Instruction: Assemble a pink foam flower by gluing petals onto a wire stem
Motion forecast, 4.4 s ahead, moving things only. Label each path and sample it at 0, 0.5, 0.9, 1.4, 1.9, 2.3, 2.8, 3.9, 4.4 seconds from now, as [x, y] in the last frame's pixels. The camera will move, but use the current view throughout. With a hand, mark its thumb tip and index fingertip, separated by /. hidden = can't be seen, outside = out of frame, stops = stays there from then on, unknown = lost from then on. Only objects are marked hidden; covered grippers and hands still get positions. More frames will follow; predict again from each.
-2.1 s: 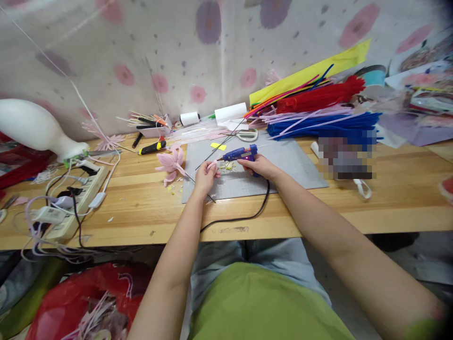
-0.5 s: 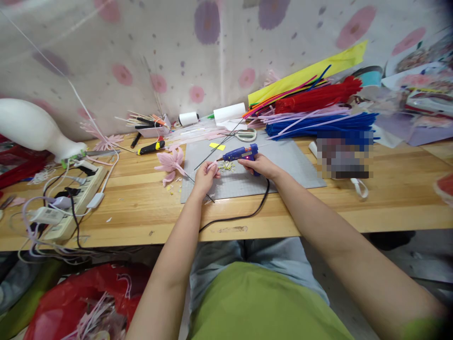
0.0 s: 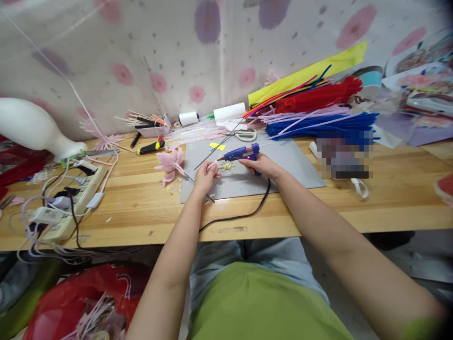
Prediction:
blue hot glue gun: [243, 153] [243, 153] [241, 154] [243, 154] [245, 153] [243, 153] [241, 153] [259, 139] [257, 145]
pink petal: [213, 167] [213, 167] [212, 168] [212, 167] [212, 166] [212, 166] [211, 167] [206, 164] [207, 150]
left hand: [218, 164]/[216, 166] [219, 163]/[216, 166] [219, 164]/[216, 166] [218, 163]/[215, 166] [218, 162]/[215, 166] [218, 161]/[215, 165] [218, 162]/[216, 166] [210, 157]/[208, 160] [210, 151]/[204, 151]
right hand: [237, 160]/[248, 166] [237, 162]/[247, 167] [236, 162]/[247, 167] [236, 163]/[248, 167] [238, 161]/[249, 166] [236, 163]/[246, 166] [236, 162]/[245, 166] [249, 146]/[255, 152] [257, 136]/[266, 127]

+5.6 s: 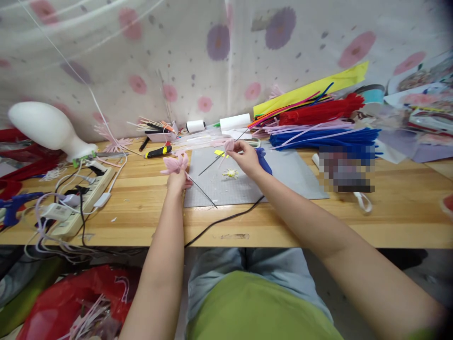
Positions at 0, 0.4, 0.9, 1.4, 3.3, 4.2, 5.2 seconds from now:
pink petal: [229, 147] [222, 150] [220, 152] [221, 153] hidden hidden hidden
pink flower on wire stem: [176, 165] [196, 153] [214, 157] [215, 158] [219, 160] [218, 153] [217, 156]
left hand: [186, 164]/[188, 170] [202, 161]/[204, 163] [208, 156]/[222, 166] [212, 157]/[222, 168] [219, 168]/[218, 167] [218, 164]/[216, 168] [217, 165]/[214, 170]
right hand: [226, 150]/[231, 151] [223, 155]/[225, 151] [221, 158]/[226, 151] [223, 159]/[228, 153] [228, 164]/[225, 160] [222, 166]/[221, 146] [220, 167]/[216, 139]

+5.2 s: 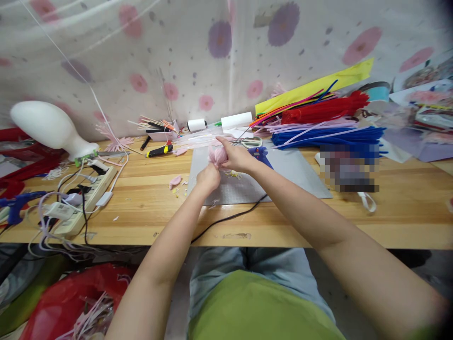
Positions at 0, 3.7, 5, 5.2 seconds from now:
pink flower on wire stem: [218, 155] [214, 153] [207, 155] [204, 153]
left hand: [218, 164]/[216, 169] [213, 160]/[216, 164] [214, 160]/[214, 165] [209, 158]/[210, 163]
right hand: [222, 166]/[218, 138] [214, 157]/[219, 156] [209, 162]/[211, 156] [215, 149]/[216, 138]

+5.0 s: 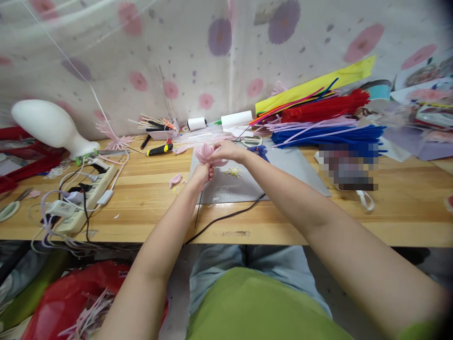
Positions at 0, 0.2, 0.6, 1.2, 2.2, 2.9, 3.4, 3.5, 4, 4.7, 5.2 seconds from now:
pink flower on wire stem: [207, 154] [204, 151] [193, 152] [200, 153] [199, 154] [184, 143] [208, 168] [208, 169] [210, 166] [213, 162] [213, 161]
left hand: [214, 158]/[214, 164] [209, 157]/[210, 161] [202, 157]/[204, 155] [205, 157]/[210, 157] [205, 156]/[208, 155] [193, 146]/[195, 148] unknown
right hand: [209, 160]/[211, 154] [215, 148]/[216, 137] [209, 167]/[212, 169] [208, 165]/[211, 171] [209, 167]/[211, 173] [216, 164]/[216, 168] [218, 173]/[208, 165] [217, 176]/[206, 168] [211, 175]/[209, 176] [215, 174]/[208, 165] [219, 176]/[209, 170]

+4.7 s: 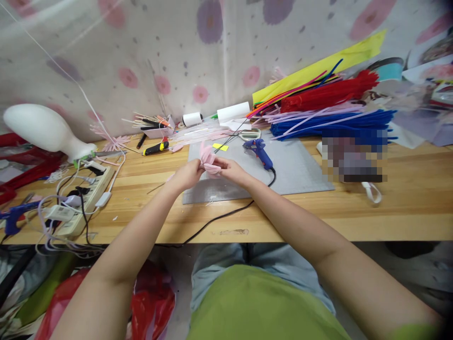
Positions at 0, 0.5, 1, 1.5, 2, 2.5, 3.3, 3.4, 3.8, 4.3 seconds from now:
pink flower on wire stem: [209, 160] [208, 158] [206, 159] [204, 162] [202, 164] [199, 167] [202, 166] [201, 162] [201, 165] [200, 172]
right hand: [211, 172]/[203, 163] [215, 173]/[204, 168] [220, 176]/[203, 165] [213, 179]/[199, 170] [210, 179]/[197, 170] [211, 168]/[201, 168] [202, 172]/[197, 173] [199, 169]/[195, 169] [202, 166]/[199, 168] [200, 178]/[197, 175]

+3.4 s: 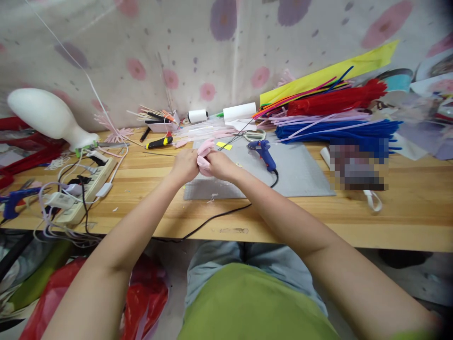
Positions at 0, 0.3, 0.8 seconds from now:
pink flower on wire stem: [205, 159] [205, 161] [203, 168]
left hand: [201, 162]/[204, 155] [199, 163]/[201, 161] [203, 174]/[199, 163]

